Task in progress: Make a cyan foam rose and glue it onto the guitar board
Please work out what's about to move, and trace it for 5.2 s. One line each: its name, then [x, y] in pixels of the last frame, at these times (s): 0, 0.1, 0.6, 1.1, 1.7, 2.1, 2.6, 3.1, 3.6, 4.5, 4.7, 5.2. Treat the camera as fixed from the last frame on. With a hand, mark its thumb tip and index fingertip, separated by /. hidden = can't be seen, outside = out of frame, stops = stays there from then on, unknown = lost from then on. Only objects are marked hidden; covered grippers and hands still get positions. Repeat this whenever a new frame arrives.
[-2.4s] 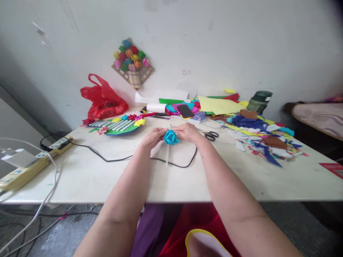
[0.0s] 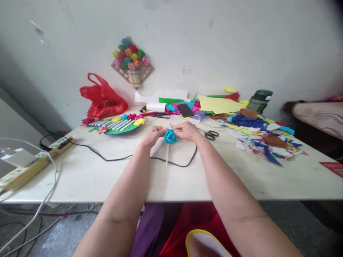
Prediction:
cyan foam rose: [170, 136] [170, 136] [169, 136] [169, 135] [169, 134] [169, 133] [169, 132] [169, 131] [168, 132] stops
left hand: [169, 129]/[168, 135] [169, 129]/[167, 135] [168, 129]/[167, 135] [168, 129]/[167, 132] [167, 130]/[167, 132] [165, 127]/[166, 131] [167, 130]/[168, 127] [168, 130]/[167, 126] [164, 127]/[168, 126] [165, 125]/[166, 129] stops
right hand: [174, 132]/[173, 131] [174, 132]/[173, 131] [174, 132]/[173, 131] [175, 130]/[171, 127] [175, 131]/[169, 128] [175, 130]/[168, 127] [175, 128]/[168, 125] [174, 128]/[168, 123] [174, 128]/[172, 124] [173, 128]/[169, 127] [174, 128]/[169, 126] [176, 128]/[173, 126]

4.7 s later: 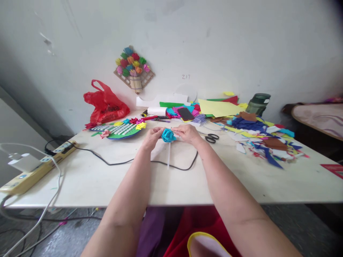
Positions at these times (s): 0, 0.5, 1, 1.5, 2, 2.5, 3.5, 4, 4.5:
white hot glue gun: [170, 145] [170, 145] [170, 145] [172, 137] [180, 132] [188, 116] [186, 124] stops
thin wooden skewer: [197, 132] [194, 130] [192, 130] [213, 147] stops
left hand: [166, 128]/[167, 132] [165, 128]/[165, 132] [164, 126]/[163, 130] stops
right hand: [175, 132]/[170, 130] [177, 132]/[174, 130] [195, 133]/[194, 133] [182, 138]/[181, 132] [184, 134]/[185, 131] [183, 127]/[183, 127] [184, 133]/[186, 134] [182, 133]/[186, 134] unknown

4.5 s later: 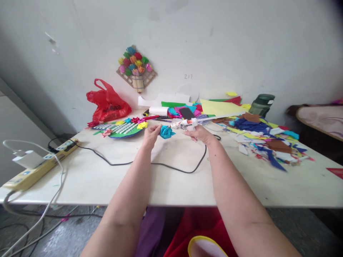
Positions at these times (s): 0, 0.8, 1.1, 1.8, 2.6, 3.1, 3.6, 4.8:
white hot glue gun: [187, 123] [188, 121] [181, 129] [173, 139] [173, 143] stops
left hand: [162, 125]/[163, 130] [160, 124]/[161, 129] [158, 124]/[159, 128] [163, 125]/[162, 130] [167, 128]/[167, 132] [167, 129]/[170, 129] [171, 135]/[169, 128] [167, 131]/[164, 127]

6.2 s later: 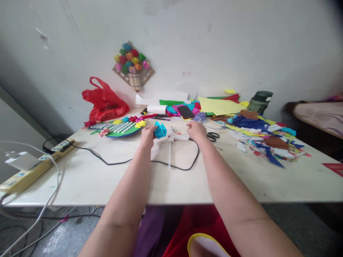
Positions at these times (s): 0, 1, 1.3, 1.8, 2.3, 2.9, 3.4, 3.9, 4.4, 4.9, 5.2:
cyan foam rose: [160, 130] [162, 132] [162, 133] [165, 135] [167, 137] stops
thin wooden skewer: [218, 147] [194, 129] [189, 128] [179, 130] [175, 132] hidden hidden hidden hidden hidden hidden
left hand: [158, 126]/[155, 129] [161, 128]/[159, 130] [162, 128]/[161, 131] [165, 130]/[163, 133] [169, 132]/[167, 134] [171, 134]/[168, 136] [170, 134]/[169, 136] [169, 134]/[170, 135] [168, 132]/[169, 134] stops
right hand: [190, 129]/[187, 126] [196, 137]/[197, 133] [195, 132]/[194, 132] [184, 126]/[184, 131] [178, 128]/[175, 126] [174, 131]/[171, 129] stops

